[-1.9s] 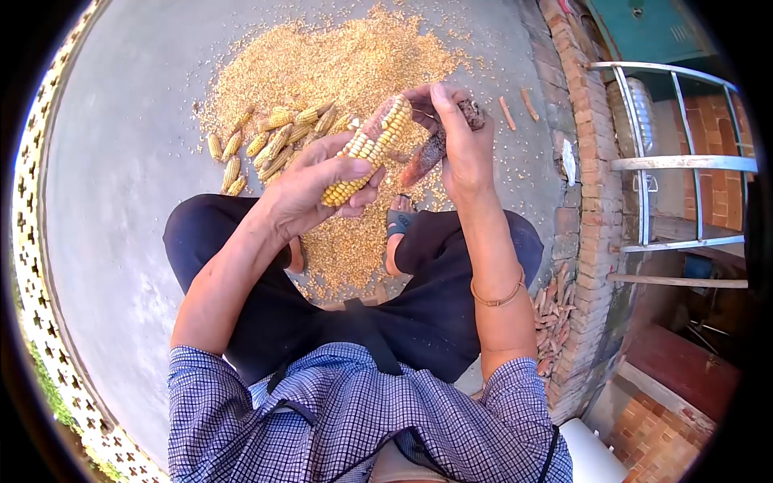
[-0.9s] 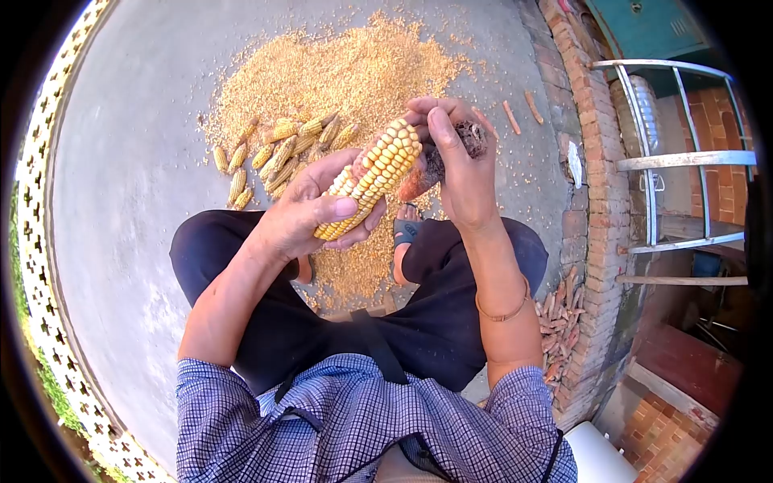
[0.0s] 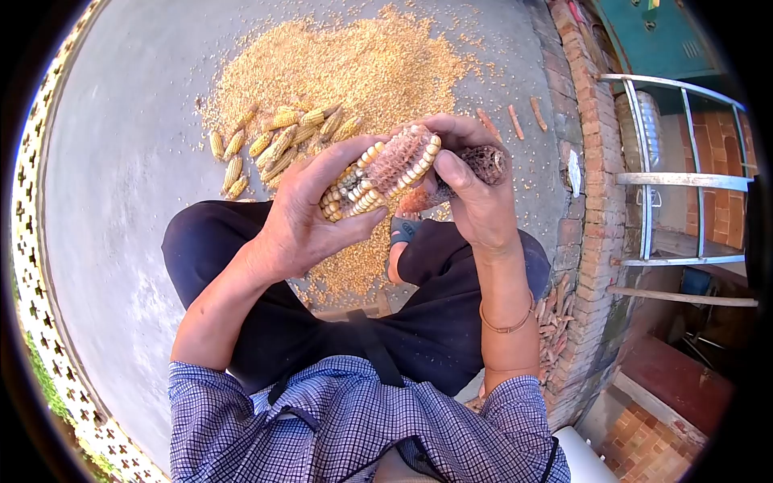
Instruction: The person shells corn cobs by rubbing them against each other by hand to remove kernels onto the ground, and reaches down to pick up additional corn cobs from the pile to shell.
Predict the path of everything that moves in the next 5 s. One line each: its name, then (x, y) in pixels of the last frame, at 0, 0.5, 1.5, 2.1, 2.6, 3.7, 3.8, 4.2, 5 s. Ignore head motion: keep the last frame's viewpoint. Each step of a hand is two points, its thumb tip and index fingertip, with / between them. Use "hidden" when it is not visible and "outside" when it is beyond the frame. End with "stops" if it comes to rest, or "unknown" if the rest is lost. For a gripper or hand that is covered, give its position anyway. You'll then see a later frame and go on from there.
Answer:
yellow ear of corn: (380, 173) (382, 179) (387, 182) (390, 187) (389, 181) (381, 202) (384, 199) (374, 187) (384, 197)
dark bare corn cob: (449, 179) (453, 177) (447, 181) (448, 183) (450, 178) (442, 185) (439, 186) (448, 182) (411, 149)
left hand: (375, 215)/(375, 140) (385, 227)/(385, 152) (389, 219)/(390, 174) (393, 232)/(387, 160) (383, 224)/(381, 149) (365, 162)/(400, 197) (378, 180)/(403, 191) (358, 152)/(413, 183) (386, 222)/(392, 181)
right hand: (436, 154)/(424, 123) (431, 165)/(418, 129) (443, 145)/(416, 131) (435, 144)/(421, 142) (458, 130)/(427, 130) (420, 135)/(407, 145) (428, 131)/(411, 139) (450, 123)/(426, 126) (390, 139)/(406, 147)

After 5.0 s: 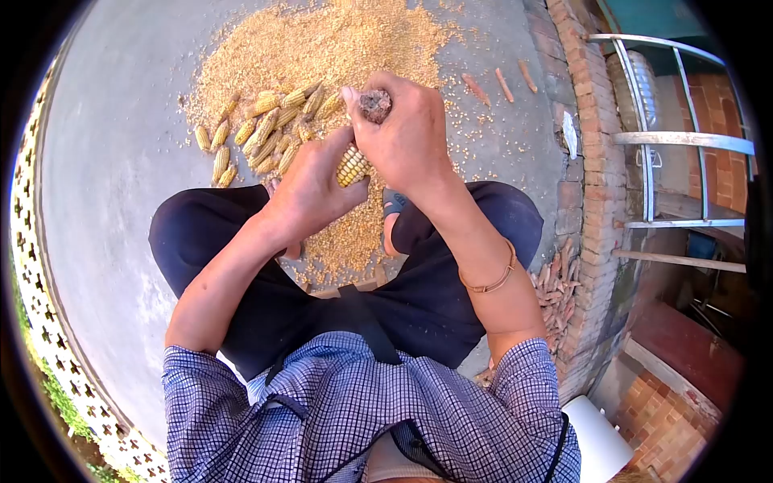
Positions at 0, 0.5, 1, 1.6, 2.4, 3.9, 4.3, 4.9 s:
yellow ear of corn: (354, 159) (343, 130) (352, 131) (319, 144) (329, 132) (340, 130) (342, 153) (337, 130)
dark bare corn cob: (376, 106) (396, 108) (401, 124) (380, 108) (420, 130) (396, 135) (403, 139) (416, 122)
left hand: (360, 185)/(364, 144) (361, 167)/(355, 136) (361, 168)/(355, 127) (342, 135)/(354, 123) (313, 102)/(353, 139) (345, 126)/(342, 130) (341, 114)/(360, 136) (299, 106)/(349, 135)
right hand: (352, 98)/(371, 105) (345, 94)/(354, 82) (365, 68)/(368, 81) (321, 97)/(334, 78) (384, 77)/(370, 64) (354, 89)/(353, 94) (355, 94)/(362, 105) (400, 71)/(388, 61)

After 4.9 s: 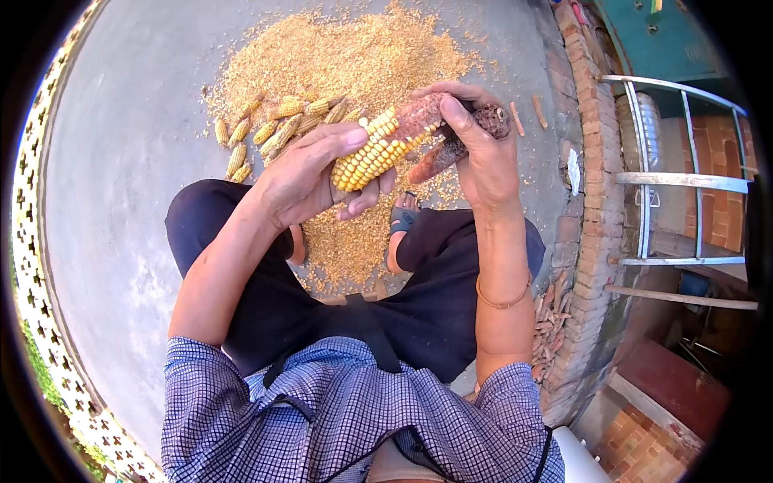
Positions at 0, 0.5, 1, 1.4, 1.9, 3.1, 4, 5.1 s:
yellow ear of corn: (385, 142) (390, 122) (392, 132) (372, 119) (385, 134) hidden (385, 127) hidden
dark bare corn cob: (454, 146) (431, 152) (432, 116) (415, 153) (405, 153) (386, 121) (404, 149) (400, 115)
left hand: (359, 115)/(392, 149) (391, 152)/(387, 121) (390, 152)/(383, 126) (350, 96)/(378, 125) (371, 114)/(390, 124) (367, 108)/(383, 115) (380, 106)/(398, 124) (376, 102)/(394, 116)
right hand: (448, 100)/(437, 90) (416, 110)/(418, 65) (405, 93)/(408, 94) (407, 88)/(408, 74) (402, 83)/(403, 75) (362, 105)/(376, 82) (401, 77)/(416, 61) (382, 84)/(409, 69)

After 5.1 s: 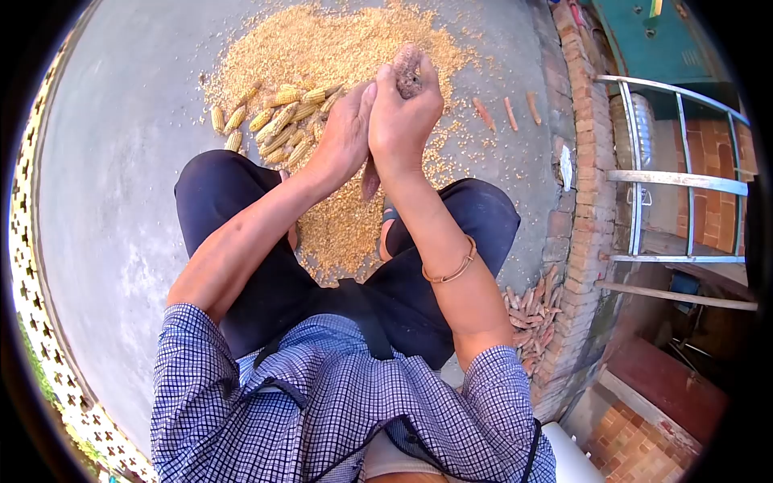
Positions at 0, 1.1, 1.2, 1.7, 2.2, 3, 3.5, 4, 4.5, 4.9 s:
yellow ear of corn: hidden (380, 89) (379, 90) (379, 70) (339, 84) (324, 78) (379, 108) (378, 152) (373, 142) (396, 134)
dark bare corn cob: (399, 97) (422, 129) (420, 129) (424, 144) (392, 167) (423, 154) (457, 123) (409, 106) (415, 128) (433, 138)
left hand: (376, 83)/(392, 98) (397, 119)/(379, 83) (395, 121)/(372, 75) (358, 74)/(357, 59) (325, 45)/(352, 47) (312, 54)/(360, 50) (384, 148)/(400, 120) (390, 180)/(395, 151) (390, 166)/(392, 150) (401, 170)/(403, 138)
right hand: (383, 66)/(408, 55) (406, 72)/(409, 62) (408, 70)/(409, 60) (436, 73)/(429, 75) (359, 128)/(361, 122) (412, 103)/(412, 92) (422, 92)/(442, 76) (388, 101)/(402, 104) (376, 116)/(390, 105) (421, 75)/(411, 89)

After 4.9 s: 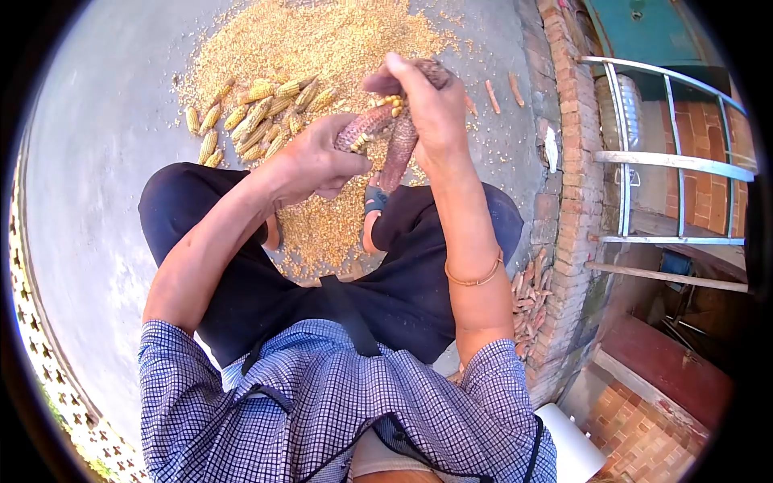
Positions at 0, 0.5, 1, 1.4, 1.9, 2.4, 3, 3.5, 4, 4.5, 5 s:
yellow ear of corn: (367, 126) (349, 126) (366, 129) (371, 130) (370, 103) (375, 124) (363, 98) (363, 100) (362, 107) (362, 98) (345, 75)
dark bare corn cob: (406, 128) (396, 113) (407, 95) (433, 103) (412, 127) (428, 105) (397, 113) (408, 85) (415, 69) (404, 72) (387, 93)
left hand: (373, 164)/(376, 129) (365, 165)/(368, 137) (338, 152)/(341, 124) (373, 166)/(369, 129) (339, 138)/(343, 99) (373, 153)/(375, 106) (364, 130)/(352, 77) (368, 136)/(367, 101) (362, 140)/(361, 78) (350, 133)/(341, 65) (359, 123)/(353, 77)
right hand: (390, 61)/(381, 77) (352, 99)/(370, 91) (381, 91)/(394, 105) (400, 71)/(408, 93) (416, 62)/(403, 68) (418, 55)/(412, 69) (407, 40)/(387, 48) (387, 45)/(380, 56) (387, 47)/(388, 54) (373, 51)/(372, 56) (381, 39)/(369, 43)

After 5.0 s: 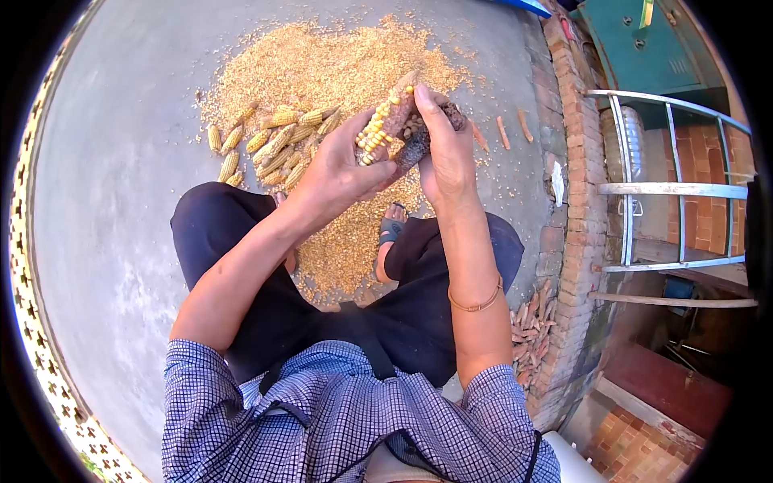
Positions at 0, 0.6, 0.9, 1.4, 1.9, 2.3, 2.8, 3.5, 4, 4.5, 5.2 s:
yellow ear of corn: (386, 121) (395, 132) (396, 132) (391, 131) (386, 123) (394, 127) (389, 127) (394, 129) stops
dark bare corn cob: (423, 140) (436, 144) (444, 148) (435, 150) (432, 146) (442, 150) (429, 164) (422, 170) stops
left hand: (399, 167)/(392, 121) (390, 164)/(388, 100) (397, 177)/(398, 130) (390, 170)/(388, 116) (378, 153)/(376, 106) (397, 176)/(398, 148) (391, 172)/(386, 127) (395, 174)/(391, 104) (394, 173)/(391, 113) (383, 175)/(385, 115) (387, 171)/(387, 118)
right hand: (421, 90)/(409, 92) (429, 98)/(426, 97) (435, 106)/(430, 98) (433, 108)/(423, 100) (405, 116)/(408, 96) (438, 106)/(429, 100) (425, 111)/(414, 105) (397, 142)/(392, 132) (395, 137)/(393, 132) (407, 135)/(401, 130) (412, 135)/(399, 128)

